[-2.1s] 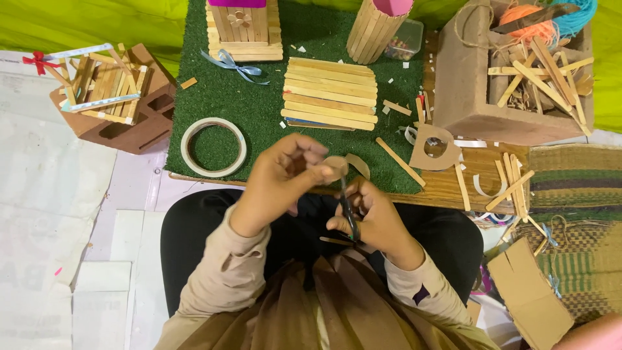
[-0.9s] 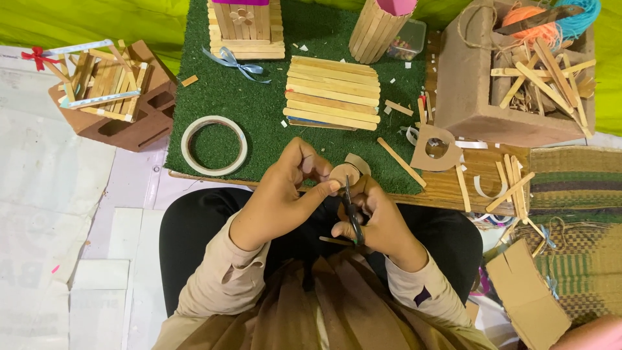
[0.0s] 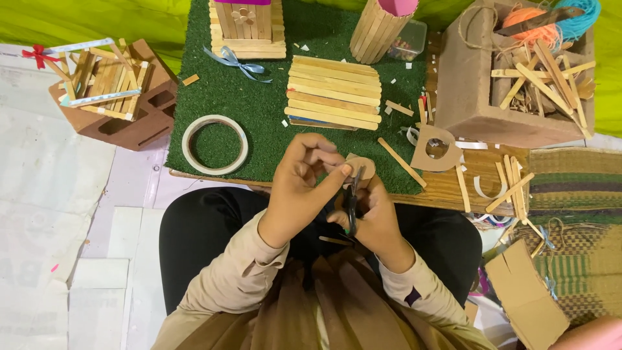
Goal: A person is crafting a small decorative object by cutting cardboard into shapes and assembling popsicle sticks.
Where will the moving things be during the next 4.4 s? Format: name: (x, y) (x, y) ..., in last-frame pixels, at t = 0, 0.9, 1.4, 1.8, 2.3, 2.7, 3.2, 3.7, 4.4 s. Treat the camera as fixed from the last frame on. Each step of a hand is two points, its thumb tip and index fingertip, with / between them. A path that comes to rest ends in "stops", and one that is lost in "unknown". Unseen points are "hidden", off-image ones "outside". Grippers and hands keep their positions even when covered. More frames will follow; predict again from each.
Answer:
black and green scissors: (353, 202) (356, 205) (359, 210) (359, 215) (358, 215) (362, 210) (362, 206) (359, 202) (353, 200)
small rounded cardboard cutout: (360, 169) (354, 174) (351, 180) (348, 190) (347, 188) (359, 180) (366, 176) (358, 173) (347, 175)
left hand: (345, 169)/(334, 149) (337, 170)/(314, 175) (336, 177)/(314, 178) (335, 187)/(314, 187) (332, 185)/(312, 187) (345, 182)/(324, 181) (353, 178)/(333, 183) (347, 177)/(332, 177) (336, 174)/(314, 171)
right hand: (322, 214)/(346, 179) (332, 228)/(349, 190) (333, 232)/(352, 203) (341, 242)/(360, 204) (339, 239)/(357, 203) (339, 238)/(348, 188) (330, 226)/(352, 188) (335, 220)/(351, 188) (333, 220)/(356, 193)

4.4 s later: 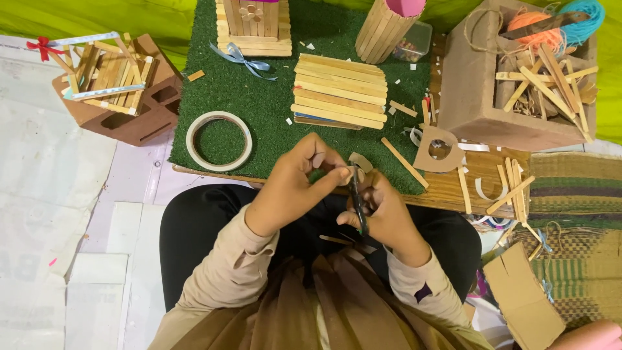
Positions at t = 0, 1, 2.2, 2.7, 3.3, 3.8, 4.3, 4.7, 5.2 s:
black and green scissors: (357, 199) (358, 194) (355, 200) (357, 200) (356, 199) (369, 183) (416, 172) (417, 176) (364, 197)
small rounded cardboard cutout: (353, 174) (359, 159) (345, 167) (342, 172) (339, 172) (350, 162) (360, 163) (371, 173) (360, 162)
left hand: (342, 172)/(320, 170) (355, 160)/(362, 157) (339, 170)/(340, 173) (337, 175)/(337, 178) (335, 174)/(333, 178) (340, 165)/(347, 161) (353, 165)/(353, 158) (366, 178)/(367, 171) (354, 168)/(355, 161)
right hand: (336, 218)/(359, 193) (332, 203)/(358, 187) (338, 214)/(355, 192) (338, 221)/(355, 195) (341, 218)/(358, 203) (347, 200)/(361, 179) (379, 174)/(398, 160) (380, 174)/(402, 165) (329, 208)/(351, 177)

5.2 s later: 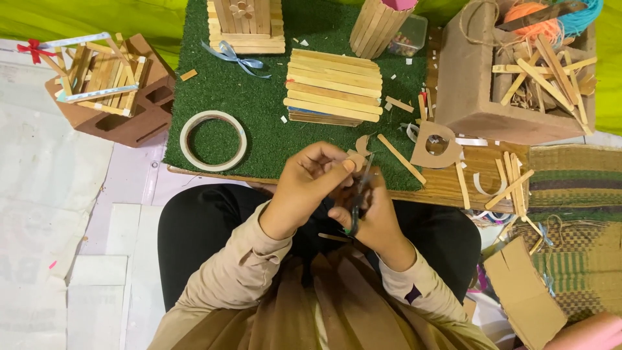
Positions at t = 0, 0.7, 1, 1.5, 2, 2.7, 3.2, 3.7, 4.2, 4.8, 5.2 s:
black and green scissors: (360, 196) (422, 191) (423, 188) (420, 185) (418, 183) (436, 172) (408, 167) (408, 165) (403, 166) stops
small rounded cardboard cutout: (355, 161) (369, 176) (371, 181) (371, 179) (369, 177) (391, 167) (389, 159) stops
left hand: (349, 167)/(350, 161) (367, 182)/(363, 169) (369, 189)/(371, 170) (363, 181)/(364, 170) (367, 184)/(368, 166) (337, 146)/(333, 138) (327, 128)/(310, 135) (326, 124)/(310, 134) (323, 123)/(307, 130) (326, 121)/(308, 132) (328, 120)/(323, 117)
right hand: (325, 208)/(347, 176) (377, 180)/(409, 170) (383, 180)/(409, 172) (376, 180)/(407, 166) (375, 178)/(404, 166) (402, 160)/(431, 156) (392, 153)/(411, 150) (390, 153)/(413, 145) (386, 154)/(408, 146) (378, 158)/(405, 147) (380, 157)/(405, 147)

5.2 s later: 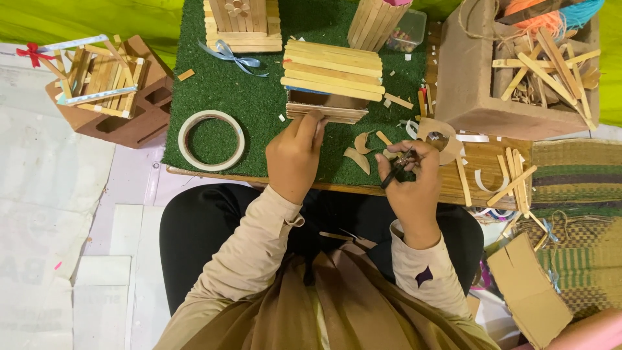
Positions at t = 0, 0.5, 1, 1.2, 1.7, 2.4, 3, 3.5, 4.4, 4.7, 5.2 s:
black and green scissors: (399, 166) (402, 166) (407, 165) (409, 162) (402, 124) (374, 128) (371, 126) (374, 126) (376, 127) (374, 126) (449, 155)
left hand: (324, 118)/(320, 116) (330, 127)/(322, 127) (317, 130)/(292, 76) (313, 132)/(303, 87) (320, 144)/(317, 115) (327, 135)/(322, 119) (320, 122)/(293, 104) (319, 119)/(283, 81) (310, 128)/(307, 86) (312, 127)/(307, 86) (355, 154)/(362, 130)
right hand: (378, 155)/(403, 144) (380, 155)/(405, 146) (382, 153)/(407, 145) (382, 151)/(409, 144) (363, 115)/(399, 100) (351, 116)/(383, 103) (349, 116)/(380, 102) (349, 114)/(385, 98) (357, 113)/(386, 97) (346, 115)/(383, 98) (410, 128)/(454, 121)

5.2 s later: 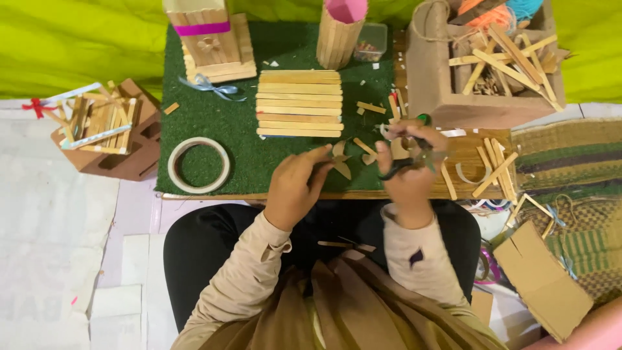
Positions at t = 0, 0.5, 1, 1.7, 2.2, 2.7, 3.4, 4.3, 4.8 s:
black and green scissors: (413, 157) (456, 155) (452, 154) (499, 151) (348, 163) (344, 137) (345, 134) (368, 169) (404, 159)
wooden popsicle stick: (448, 182) (448, 182) (461, 166) (483, 140) (317, 154) (308, 129) (309, 130) (334, 154) (341, 150)
left hand: (330, 166)/(331, 144) (370, 143)/(383, 133) (308, 134)/(284, 125) (288, 131)/(255, 93) (287, 122)/(254, 111) (287, 123)/(257, 117) (289, 124)/(259, 120) (314, 157)/(314, 149) (304, 156)/(301, 155)
right hand: (374, 137)/(412, 126) (449, 170)/(458, 148) (455, 169)/(460, 150) (488, 163)/(511, 140) (338, 166)/(334, 142) (333, 136)/(343, 115) (336, 134)/(349, 110) (341, 155)/(368, 142) (358, 154)/(386, 138)

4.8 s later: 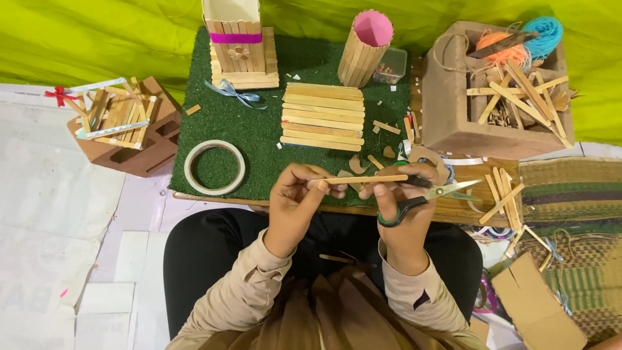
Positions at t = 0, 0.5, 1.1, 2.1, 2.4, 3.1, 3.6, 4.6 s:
black and green scissors: (423, 195) (409, 195) (402, 217) (383, 200) (333, 224) (336, 222) (319, 213) (357, 195)
wooden popsicle stick: (362, 180) (358, 192) (347, 206) (319, 178) (325, 182) (333, 193) (314, 185) (305, 179)
left hand: (324, 181)/(320, 180) (338, 193)/(337, 188) (324, 197)/(346, 205) (304, 180)/(295, 172) (310, 188)/(302, 188) (319, 196)/(313, 196) (307, 188)/(304, 187) (312, 183)/(306, 178)
right hand: (378, 186)/(407, 173) (362, 193)/(385, 183) (352, 211)/(380, 198) (343, 219)/(360, 184) (302, 249)/(314, 206) (313, 247)/(325, 235) (302, 223)/(311, 236) (346, 184)/(356, 175)

